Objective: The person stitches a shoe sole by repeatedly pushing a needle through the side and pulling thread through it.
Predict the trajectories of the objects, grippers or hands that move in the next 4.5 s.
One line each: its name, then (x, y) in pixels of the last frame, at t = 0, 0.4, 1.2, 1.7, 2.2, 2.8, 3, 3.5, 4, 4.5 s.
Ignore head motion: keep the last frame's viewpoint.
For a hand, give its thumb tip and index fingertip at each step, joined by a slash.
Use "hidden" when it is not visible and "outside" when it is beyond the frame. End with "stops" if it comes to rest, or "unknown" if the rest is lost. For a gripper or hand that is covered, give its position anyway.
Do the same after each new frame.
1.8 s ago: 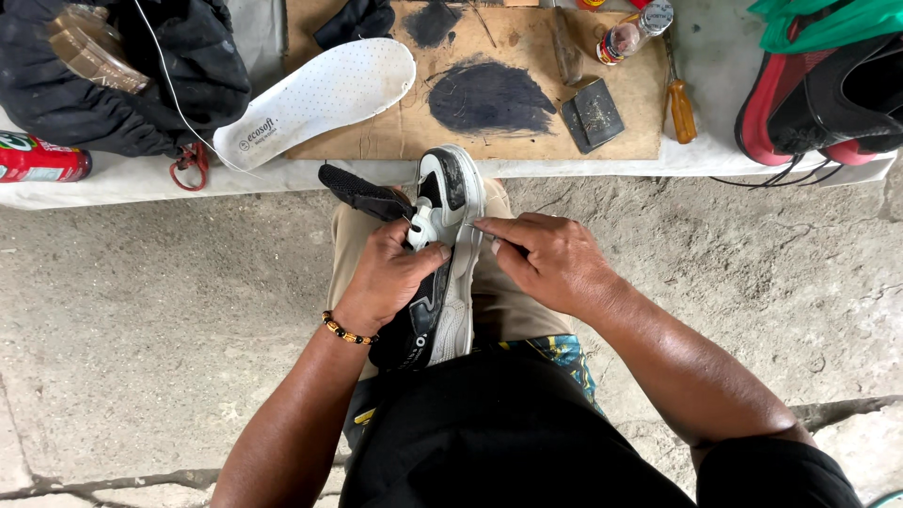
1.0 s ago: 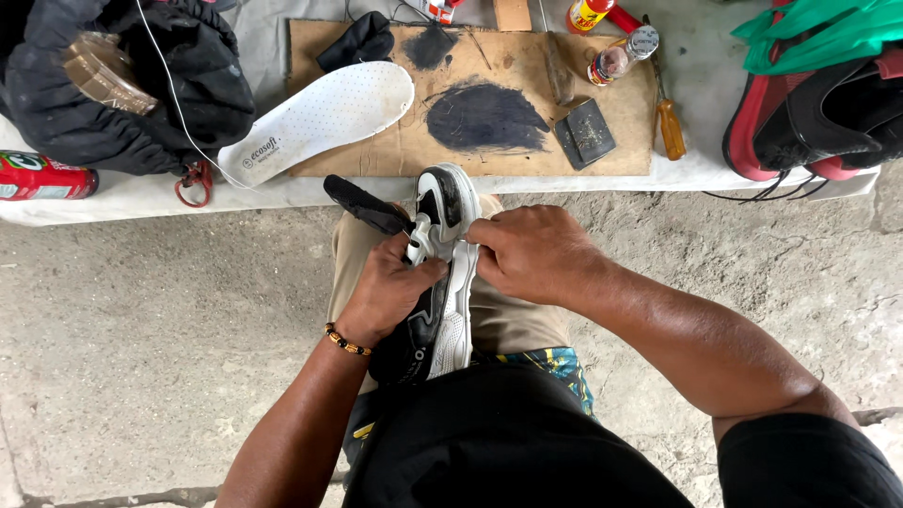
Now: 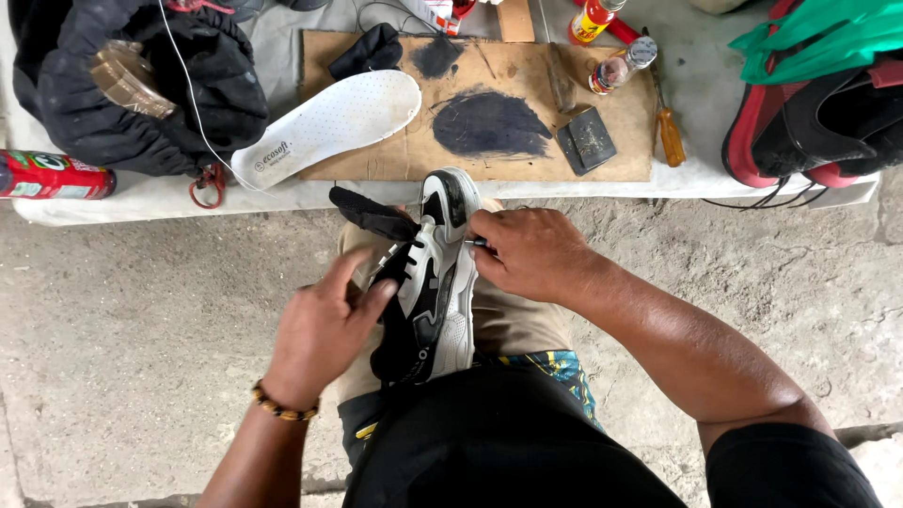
stitching awl with red and black handle: (480, 243) (477, 241) hidden hidden hidden (503, 242) (515, 236) (528, 256) (505, 230) (510, 241)
white stitching thread: hidden (383, 296) (373, 275) hidden hidden hidden (494, 231) (487, 234) (386, 280) (381, 273)
left hand: (390, 288)/(373, 260) (358, 306)/(365, 310) (342, 288)/(342, 285) (423, 279)/(436, 270) (429, 274)/(446, 213) (423, 269)/(438, 262) (427, 269)/(442, 257) (402, 289)/(418, 260) (363, 289)/(369, 302) (347, 278)/(353, 297)
right hand: (476, 254)/(488, 241) (480, 253)/(486, 241) (472, 247)/(484, 235) (469, 243)/(481, 234) (473, 245)/(476, 232) (473, 252)/(519, 239) (472, 247)/(521, 236) (519, 235)/(510, 240) (505, 234)/(499, 219) (509, 242)/(502, 231)

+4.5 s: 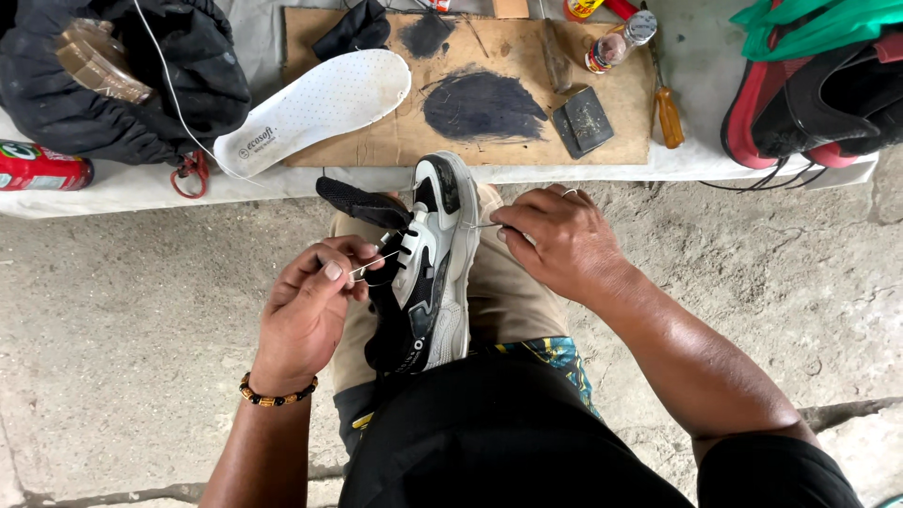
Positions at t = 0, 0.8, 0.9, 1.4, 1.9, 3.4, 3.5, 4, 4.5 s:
stitching awl with red and black handle: (505, 229) (721, 275) (784, 269) (525, 228) (554, 252) (541, 221) (559, 206) (502, 252) (501, 251)
white stitching thread: (372, 264) (383, 251) (383, 251) (388, 248) (508, 233) (522, 210) (553, 181) hidden hidden
left hand: (337, 269)/(344, 289) (395, 264)/(392, 250) (395, 263)/(392, 250) (402, 263)/(393, 237) (419, 260)/(402, 229) (394, 267)/(372, 246) (413, 270)/(386, 232) (452, 256)/(438, 252) (440, 255)/(435, 249)
right hand: (504, 229)/(497, 218) (775, 276)/(736, 238) (864, 273)/(848, 172) (510, 232)/(494, 194) (546, 225)/(549, 259) (499, 222)/(504, 200) (539, 204)/(546, 176) (486, 252)/(473, 226) (491, 250)/(476, 229)

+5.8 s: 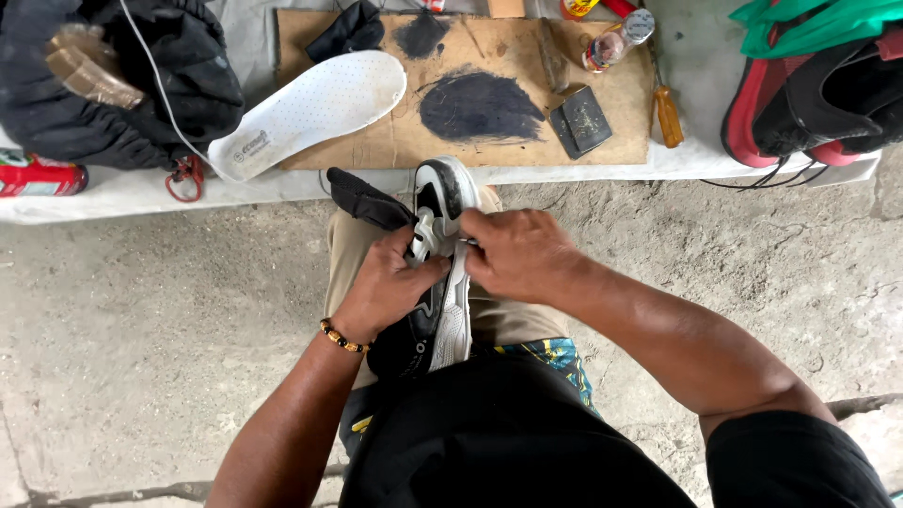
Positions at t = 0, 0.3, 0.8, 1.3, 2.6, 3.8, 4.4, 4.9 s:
stitching awl with red and black handle: hidden (473, 242) (471, 239) hidden (491, 245) (558, 265) (574, 219) (504, 216)
white stitching thread: hidden hidden hidden hidden (369, 234) (540, 217) (515, 204) (482, 230)
left hand: (439, 252)/(439, 242) (409, 263)/(381, 248) (370, 302)/(383, 298) (418, 264)/(428, 255) (322, 238)/(319, 266) (398, 260)/(391, 255) (411, 255)/(397, 244) (409, 262)/(394, 248)
right hand: (472, 252)/(472, 240) (470, 252)/(479, 238) (472, 252)/(482, 240) (463, 247)/(473, 232) (489, 253)/(477, 243) (559, 236)/(530, 223) (576, 207)/(559, 193) (494, 223)/(489, 229)

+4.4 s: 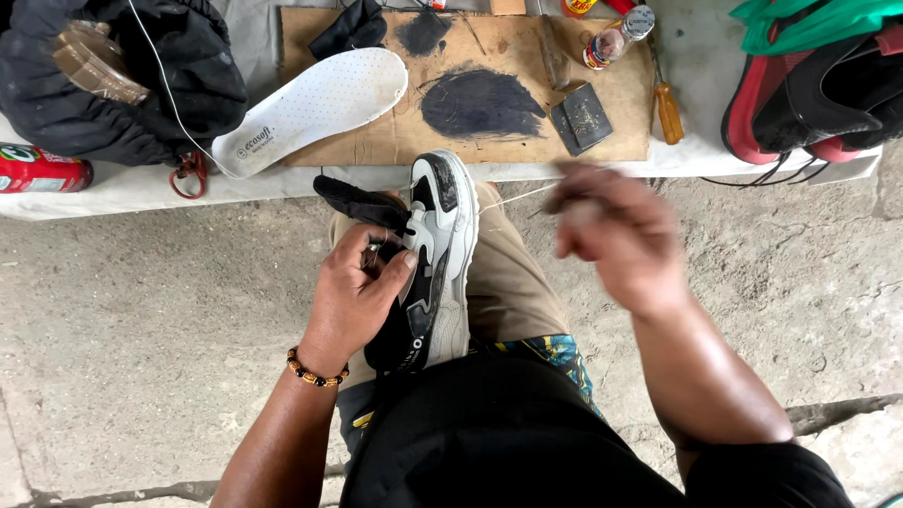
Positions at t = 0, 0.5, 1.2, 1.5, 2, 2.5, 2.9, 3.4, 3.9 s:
black and white sneaker: (429, 264) (430, 263) (430, 264) (429, 261) (429, 264) (431, 274) (445, 298) (445, 296) (446, 288)
stitching awl with red and black handle: (576, 212) (506, 210) (496, 233) (488, 234) (510, 226) (504, 242) (499, 263) (552, 233) (490, 254)
white stitching thread: (516, 196) (483, 224) (563, 196) (483, 231) (488, 208) (490, 212) (489, 237) (520, 215) (486, 215)
left hand: (413, 248)/(399, 237) (411, 255)/(396, 242) (419, 258)/(402, 241) (399, 253)/(373, 280) (390, 261)/(381, 257) (440, 285)/(426, 251) (440, 292)/(432, 273) (458, 280)/(445, 270) (454, 270)/(445, 256)
right hand: (577, 200)/(560, 186) (495, 217)/(490, 224) (454, 246)/(491, 220) (450, 240)/(485, 222) (471, 240)/(487, 209) (470, 243)/(481, 201) (467, 263)/(470, 225) (522, 232)/(536, 201) (481, 257)/(464, 233)

